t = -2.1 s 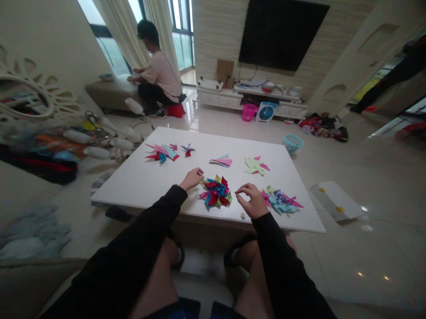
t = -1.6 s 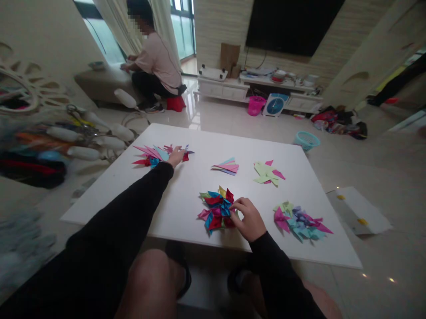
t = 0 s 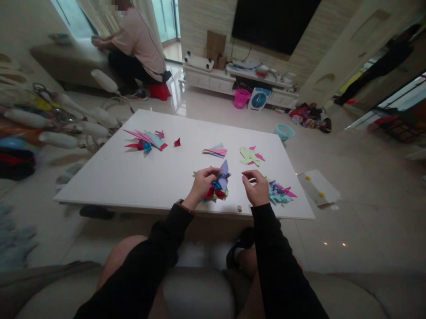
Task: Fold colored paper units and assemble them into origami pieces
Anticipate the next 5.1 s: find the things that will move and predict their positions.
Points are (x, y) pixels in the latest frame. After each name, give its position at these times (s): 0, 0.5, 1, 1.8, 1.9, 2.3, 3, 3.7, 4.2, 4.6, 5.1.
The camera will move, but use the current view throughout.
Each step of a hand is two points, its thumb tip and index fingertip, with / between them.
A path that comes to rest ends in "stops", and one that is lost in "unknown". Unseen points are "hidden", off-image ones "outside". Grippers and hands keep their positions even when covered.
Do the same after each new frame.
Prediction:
lavender paper crane: (223, 175) (227, 175) (229, 175) (226, 180) (227, 181) (257, 180) (285, 186) stops
small red origami piece: (177, 143) (177, 143) (177, 143) (177, 143) (177, 143) (177, 143) (177, 143) (177, 143) (177, 143) (193, 153) (224, 173)
left hand: (215, 180)/(223, 174) (227, 177)/(228, 170) (231, 179)/(229, 172) (225, 183)/(227, 179) (228, 186)/(230, 177) (226, 178)/(226, 170) (218, 171)/(218, 166) (210, 168)/(211, 172) (186, 157)/(188, 157) (174, 152)/(175, 150) (195, 164)/(197, 163)
right hand: (244, 178)/(242, 178) (239, 178)/(237, 176) (234, 178)/(232, 177) (232, 184)/(230, 185) (235, 184)/(232, 185) (264, 182)/(262, 182) (289, 184)/(290, 185) (262, 166)/(263, 166) (177, 154)/(173, 151) unknown

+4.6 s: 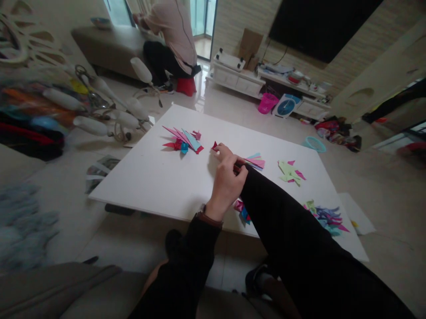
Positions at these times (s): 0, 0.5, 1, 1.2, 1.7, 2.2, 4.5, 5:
small red origami piece: (237, 163) (284, 196) (270, 199) (262, 196) (235, 194) (239, 195) (243, 195) (243, 195)
light blue paper airplane: (192, 141) (192, 141) (192, 141) (192, 141) (192, 141) (192, 141) hidden (286, 195)
left hand: (242, 167)/(246, 166) (258, 183)/(260, 182) (274, 206)/(278, 201) (267, 202)/(269, 198) (234, 194)/(236, 190) (239, 199)/(240, 193) unknown

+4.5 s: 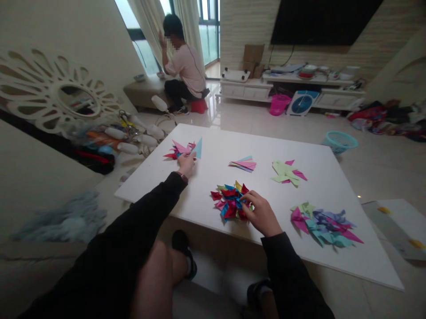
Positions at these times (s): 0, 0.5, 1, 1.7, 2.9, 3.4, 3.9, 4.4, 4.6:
light blue paper airplane: hidden (249, 192) (239, 187) (247, 186) (245, 186) (242, 159) stops
right hand: (243, 202)/(240, 204) (254, 189)/(251, 191) (242, 193)/(238, 188) (252, 187)/(255, 194) (252, 186)/(256, 194) (261, 186)/(262, 187) (259, 187)/(259, 188) (255, 187)/(255, 189) (255, 187)/(255, 189)

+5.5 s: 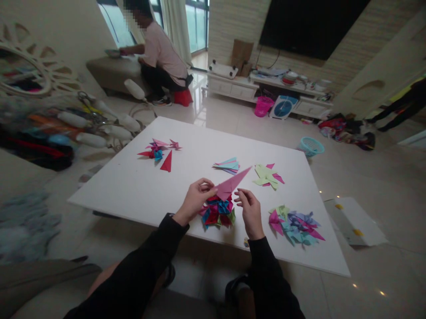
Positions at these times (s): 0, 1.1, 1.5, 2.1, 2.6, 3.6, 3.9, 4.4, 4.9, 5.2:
light pink paper airplane: (230, 186) (221, 193) (224, 194) (229, 186) (231, 191) (236, 184) (237, 190) (235, 191) (229, 161) (230, 164)
left hand: (219, 189)/(213, 187) (212, 190)/(209, 187) (228, 208)/(229, 195) (213, 187)/(217, 191) (217, 197)/(217, 194) (223, 200)/(223, 199) (224, 203)/(223, 198) (219, 202)/(217, 198) (220, 168)/(218, 166) (222, 165)/(222, 164)
right hand: (239, 192)/(236, 192) (232, 193)/(231, 196) (229, 196)/(227, 192) (242, 191)/(242, 188) (239, 192)/(237, 195) (232, 196)/(234, 192) (232, 196)/(234, 194) (237, 192)/(237, 195) (259, 191)/(260, 194) (253, 192)/(255, 194)

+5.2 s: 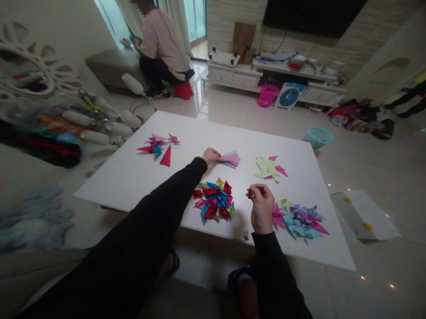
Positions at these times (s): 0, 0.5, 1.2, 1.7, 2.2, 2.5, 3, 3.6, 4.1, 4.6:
red paper airplane: (166, 157) (166, 157) (179, 161) (220, 194) (222, 194) (224, 193) (239, 162) (235, 161) (230, 160) (230, 160)
dark pink paper airplane: (160, 138) (160, 138) (160, 138) (160, 138) (160, 138) (160, 138) (160, 138) (160, 138) (160, 138) (198, 160)
left hand: (221, 159)/(221, 157) (185, 160)/(181, 156) (175, 163)/(175, 157) (220, 191)/(217, 187) (212, 196)/(213, 189) (211, 195)/(213, 187) (202, 185)/(205, 182) (188, 178)/(192, 174) (152, 162)/(155, 160) (176, 172)/(178, 170)
right hand: (251, 186)/(253, 188) (246, 186)/(248, 188) (241, 186)/(243, 188) (229, 186)/(227, 189) (231, 186)/(230, 190) (232, 187)/(232, 190) (235, 162)/(235, 162) (209, 153)/(207, 155) (161, 148)/(157, 144) (191, 161)/(196, 162)

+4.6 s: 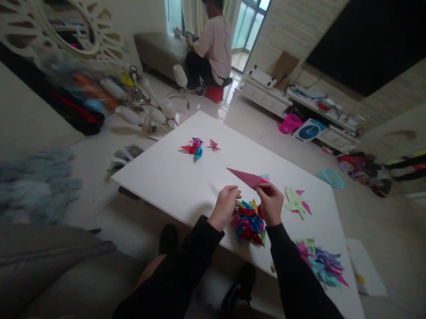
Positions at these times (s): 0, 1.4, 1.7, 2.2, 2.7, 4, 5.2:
dark pink paper airplane: (250, 180) (267, 219) (266, 219) (266, 217) (269, 219) (270, 225) (260, 219)
left hand: (240, 191)/(239, 188) (279, 216)/(280, 215) (281, 223)/(279, 216) (275, 214)/(271, 217) (270, 209)/(266, 214) (281, 221)/(280, 221) (266, 217)/(268, 214)
right hand: (255, 184)/(256, 185) (277, 227)/(278, 223) (276, 226)/(278, 221) (279, 227)/(280, 222) (293, 223)/(294, 222) (282, 224)/(281, 225) (278, 227)/(273, 223)

